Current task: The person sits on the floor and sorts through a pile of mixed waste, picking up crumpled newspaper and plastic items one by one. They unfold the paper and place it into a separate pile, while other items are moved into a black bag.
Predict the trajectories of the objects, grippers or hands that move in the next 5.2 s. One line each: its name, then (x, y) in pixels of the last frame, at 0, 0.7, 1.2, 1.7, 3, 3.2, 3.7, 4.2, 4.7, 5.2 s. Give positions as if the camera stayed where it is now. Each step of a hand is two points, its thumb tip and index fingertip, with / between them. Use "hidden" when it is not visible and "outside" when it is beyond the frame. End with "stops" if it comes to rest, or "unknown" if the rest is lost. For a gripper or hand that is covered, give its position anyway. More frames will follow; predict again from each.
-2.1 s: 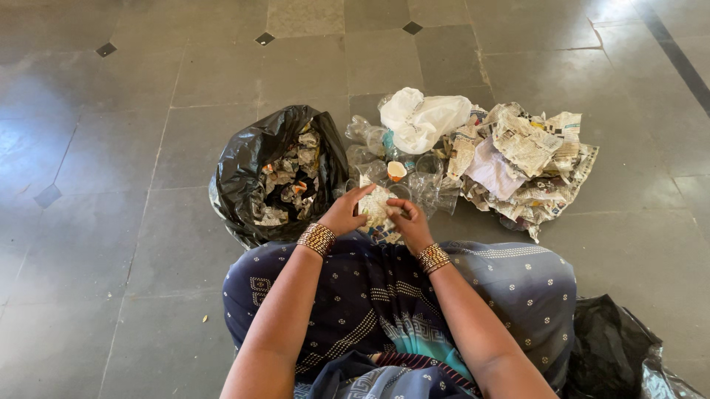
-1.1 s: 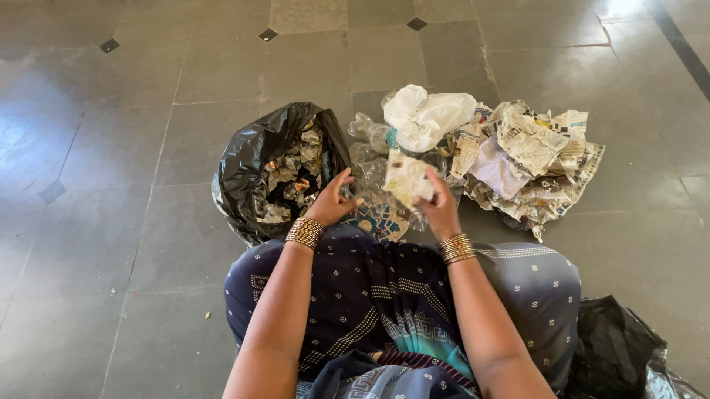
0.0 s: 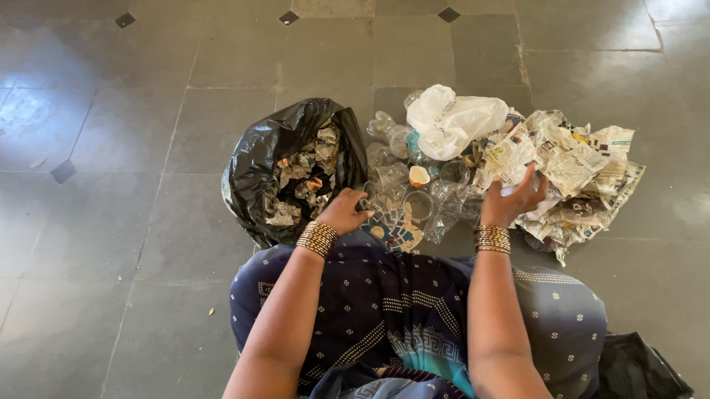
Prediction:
newspaper scrap with dark photo: hidden (321, 200) (348, 191) (403, 215) (401, 216) (403, 217) (402, 215) (395, 213) (402, 215) (389, 210)
left hand: (372, 213)/(364, 191) (326, 204)/(313, 199) (351, 194)/(351, 189) (397, 216)/(395, 218) (385, 213)/(391, 210) (393, 222)/(393, 215) (395, 223)/(393, 217) (385, 208)/(384, 203) (394, 215)/(392, 212) (374, 201)/(371, 197)
right hand: (499, 180)/(536, 163) (470, 190)/(476, 174) (439, 200)/(435, 194) (403, 222)/(405, 209) (420, 212)/(419, 211) (418, 213)/(414, 213) (415, 213)/(412, 214) (410, 220)/(403, 217) (402, 224)/(404, 216) (398, 226)/(400, 221)

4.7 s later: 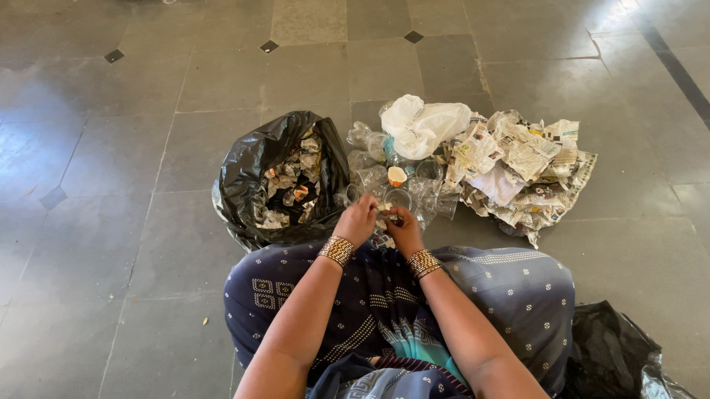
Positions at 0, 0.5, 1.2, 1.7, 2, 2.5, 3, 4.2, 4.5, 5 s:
newspaper scrap with dark photo: (383, 209) (370, 206) (350, 198) (372, 206) (370, 210) (364, 208) (426, 167) (489, 156) stops
left hand: (375, 210)/(372, 207) (356, 199)/(353, 195) (335, 188)/(330, 184) (359, 196)/(352, 189) (356, 194)/(349, 189) (345, 189)/(338, 187) (345, 185)/(335, 182) (291, 197)/(287, 198) (302, 219)/(297, 216) (296, 192)/(297, 193)
right hand: (384, 219)/(385, 211) (379, 220)/(380, 215) (367, 230)/(368, 227) (368, 225)/(368, 206) (368, 230)/(378, 192) (372, 231)/(377, 192) (424, 188)/(444, 155) (475, 175)/(491, 151) (481, 167)/(493, 151) (460, 170)/(465, 159)

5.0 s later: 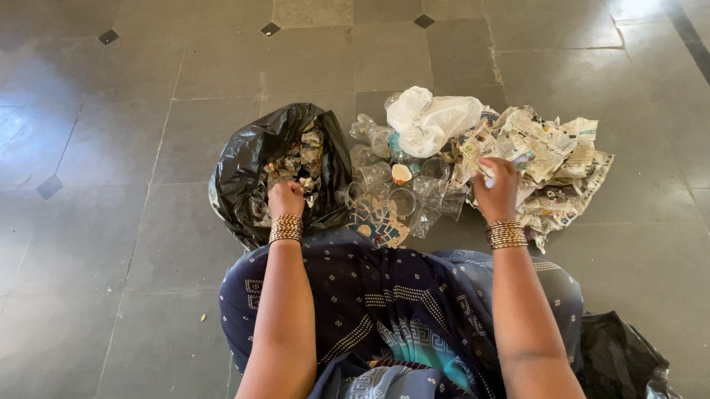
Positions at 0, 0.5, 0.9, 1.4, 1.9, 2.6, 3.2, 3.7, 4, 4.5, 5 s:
beige printed newspaper scrap: (304, 185) (386, 212) (386, 215) (387, 214) (383, 212) (386, 214) (392, 212) (383, 209) (372, 215) (371, 217) (371, 210)
left hand: (298, 189)/(299, 189) (379, 210)/(373, 205) (379, 217)/(374, 208) (379, 211)/(379, 210) (374, 206)/(369, 200) (381, 212)/(378, 207) (378, 214)/(378, 209) (361, 199)/(358, 199) (347, 198)/(346, 194) stops
right hand: (473, 173)/(479, 161) (383, 224)/(392, 204) (394, 219)/(392, 208) (400, 213)/(403, 212) (392, 219)/(396, 216) (386, 225)/(397, 215) (405, 217)/(410, 216) (400, 220)/(401, 218) (386, 228)/(379, 220) (387, 229)/(381, 215) (380, 232)/(392, 212)

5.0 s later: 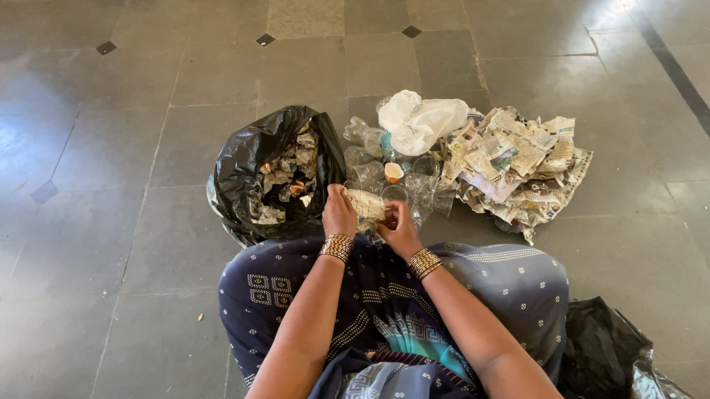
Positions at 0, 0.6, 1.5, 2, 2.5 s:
beige printed newspaper scrap: (365, 205) (368, 214) (377, 208) (371, 207) (384, 196)
left hand: (343, 190)/(340, 191) (349, 192)/(344, 191) (366, 198)/(362, 178) (351, 195)/(345, 190) (382, 204)/(378, 186)
right hand: (374, 225)/(385, 207) (374, 225)/(375, 206) (392, 210)/(393, 188) (387, 212)/(382, 193) (395, 205)/(398, 184)

